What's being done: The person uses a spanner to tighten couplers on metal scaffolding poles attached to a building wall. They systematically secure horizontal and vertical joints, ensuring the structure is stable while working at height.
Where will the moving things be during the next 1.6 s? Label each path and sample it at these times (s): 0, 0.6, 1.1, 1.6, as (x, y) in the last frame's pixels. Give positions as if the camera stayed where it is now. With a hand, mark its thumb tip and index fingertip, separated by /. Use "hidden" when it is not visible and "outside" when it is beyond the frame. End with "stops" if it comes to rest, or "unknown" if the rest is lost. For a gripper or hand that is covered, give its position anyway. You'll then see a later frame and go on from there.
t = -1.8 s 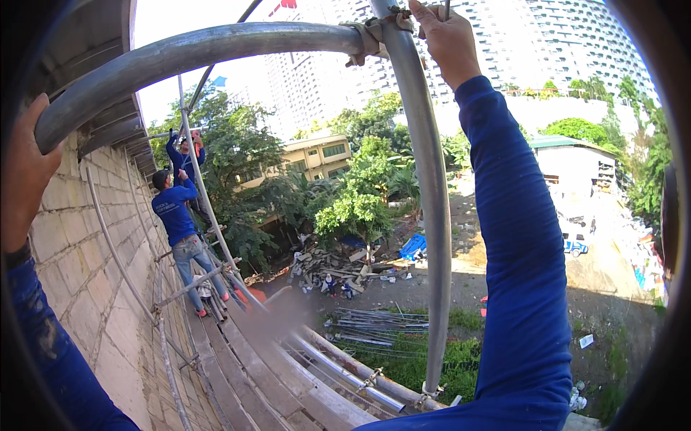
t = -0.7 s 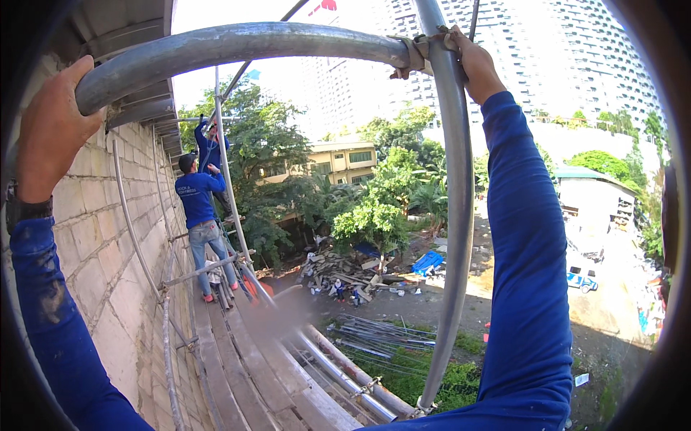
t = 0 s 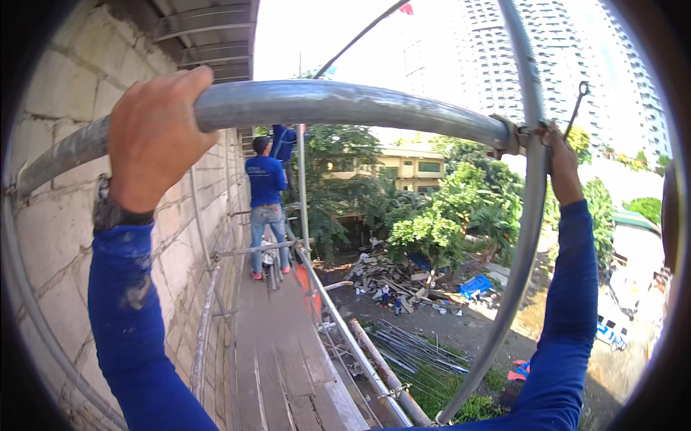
left hand: (204, 113)/(202, 90) (93, 155)/(90, 130) (96, 161)/(93, 134) unknown
right hand: (556, 121)/(543, 121) (484, 94)/(481, 86) (464, 105)/(459, 85) (481, 159)/(464, 143)

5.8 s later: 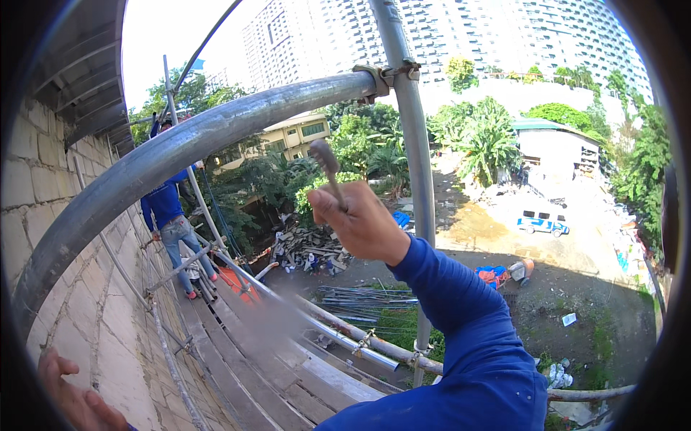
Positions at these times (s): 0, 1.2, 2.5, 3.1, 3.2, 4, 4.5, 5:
metal combination spanner: (336, 185) (446, 98) (437, 41) (437, 111) (439, 111) (440, 79) (428, 33) (374, 32)
short galvanized scaffolding pole: (162, 153) (173, 147) (210, 128) (216, 123) (219, 120) (210, 131) (195, 139) (189, 145)
right hand: (311, 194)/(327, 218) (448, 114)/(441, 110) (427, 29)/(426, 31) (439, 136)/(439, 126) (435, 147)/(437, 136) (443, 83)/(437, 78) outside (365, 35)/(365, 35)

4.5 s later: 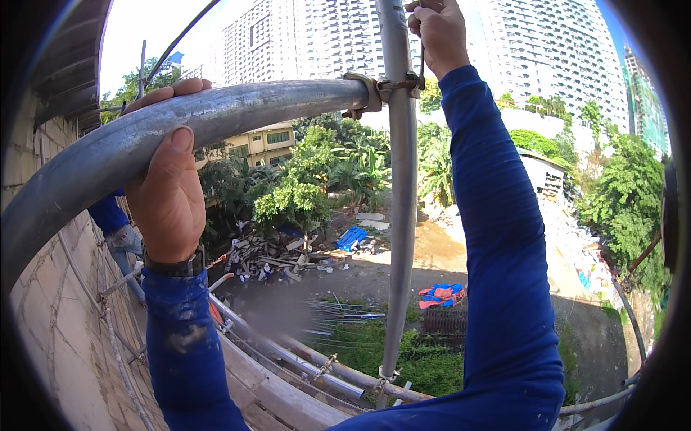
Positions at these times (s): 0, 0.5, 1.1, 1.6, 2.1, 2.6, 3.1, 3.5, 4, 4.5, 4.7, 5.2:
metal combination spanner: (422, 45) (367, 32) (330, 60) (452, 13) (398, 196) (332, 265) (434, 91) (447, 66) (429, 122) (440, 147) (440, 176) (268, 341)
short galvanized scaffolding pole: (130, 143) (124, 150) (121, 154) (124, 150) (126, 147) (126, 147) (126, 147) (141, 146) (167, 191) (191, 262) (169, 273) (48, 326)
rusty scaffolding coupler: (382, 91) (382, 91) (397, 87) (379, 89) (379, 89) (379, 89) (379, 89) (384, 93) (388, 132) (385, 192) (381, 192) (385, 206)
left hand: (178, 132)/(164, 86) (181, 130)/(166, 90) (176, 129)/(167, 87) (184, 115)/(170, 88) (301, 292)/(265, 215) (312, 277)/(301, 273) (291, 142)/(275, 123) (264, 102)/(247, 77) (277, 161)/(262, 131) (292, 242)/(273, 208) (295, 244)/(274, 208) (282, 366)/(284, 350)
right hand: (419, 6)/outside (356, 34)/(355, 35) (315, 59)/(313, 61) outside (432, 161)/(396, 202) (375, 268)/(367, 257) (460, 109)/(459, 123) (467, 71)/(473, 86) (450, 128)/(458, 136) (460, 160)/(465, 170) (463, 181)/(469, 189) (286, 356)/(275, 358)

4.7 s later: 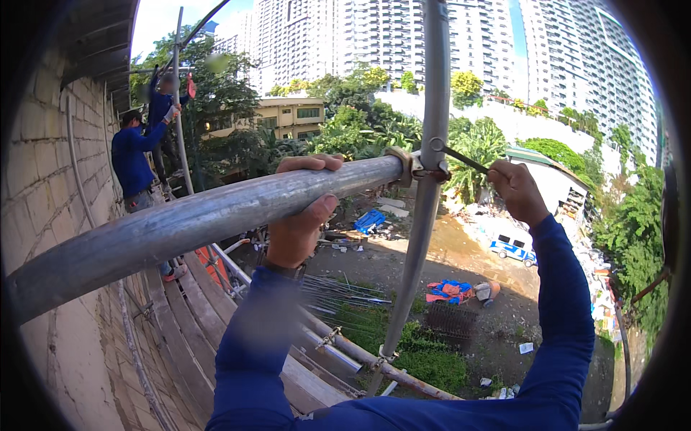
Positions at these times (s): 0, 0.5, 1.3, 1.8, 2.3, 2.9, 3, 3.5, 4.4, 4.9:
metal combination spanner: (471, 163) (288, 294) hidden hidden hidden hidden hidden hidden hidden hidden
short galvanized scaffolding pole: (205, 215) (60, 270) stops
left hand: (333, 197)/(319, 162) (297, 320)/(302, 306) unknown
right hand: (492, 171)/(496, 179) (302, 312)/(290, 314) (121, 309)/(71, 243) (128, 301)/(80, 246) (131, 299)/(84, 240) (129, 296)/(85, 237) (128, 288)/(85, 228) (126, 292)/(86, 239) (130, 306)/(77, 243) (130, 316)/(70, 248)

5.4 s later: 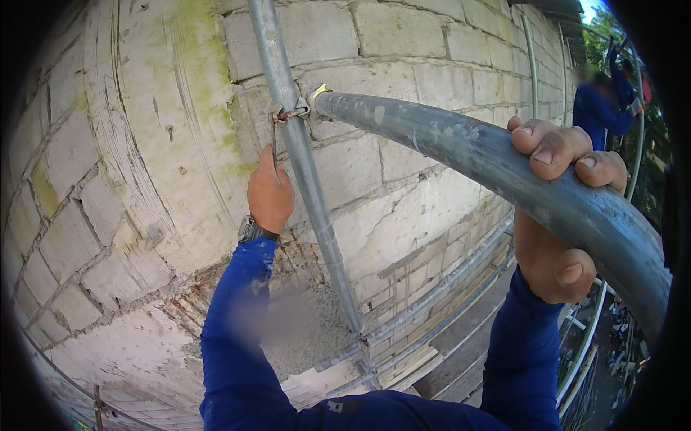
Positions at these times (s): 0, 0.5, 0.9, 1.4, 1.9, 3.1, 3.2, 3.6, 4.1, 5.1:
metal combination spanner: (274, 151) (275, 151) (264, 147) (263, 97) (266, 85) (266, 164) (271, 165) (282, 168) (259, 77) (284, 175)
left hand: (279, 166)/(269, 144) (282, 169)/(272, 143) (277, 149)/(274, 141) (263, 83)/(267, 91) (265, 67)/(267, 78) (274, 159)/(268, 156) (277, 161)/(274, 158) (284, 168)/(283, 163) (259, 66)/(265, 74) (285, 171)/(284, 167)
right hand: (560, 303)/(592, 172) (528, 291)/(579, 170) (530, 286)/(576, 170) (561, 306)/(593, 170) (580, 294)/(596, 176) (573, 302)/(597, 177) (573, 303)/(596, 179) (562, 295)/(589, 171) (580, 298)/(597, 175) (568, 314)/(592, 179)

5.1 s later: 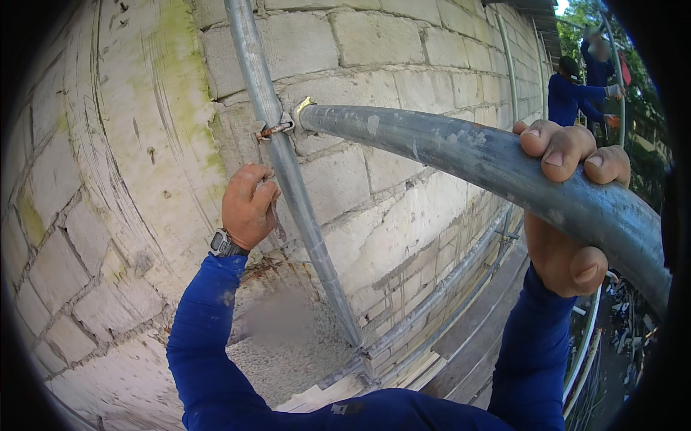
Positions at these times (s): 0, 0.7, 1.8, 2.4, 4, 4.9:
metal combination spanner: (271, 194) (235, 84) (257, 144) (264, 183) (565, 389) hidden
left hand: (272, 190)/(271, 186) (239, 78)/(243, 85) (270, 116)/(277, 125) (278, 156)/(281, 161) outside unknown
right hand: (583, 309)/(599, 175) (592, 305)/(601, 173) (514, 180)/(518, 120) (479, 259)/(508, 192) (524, 429)/(539, 404) unknown

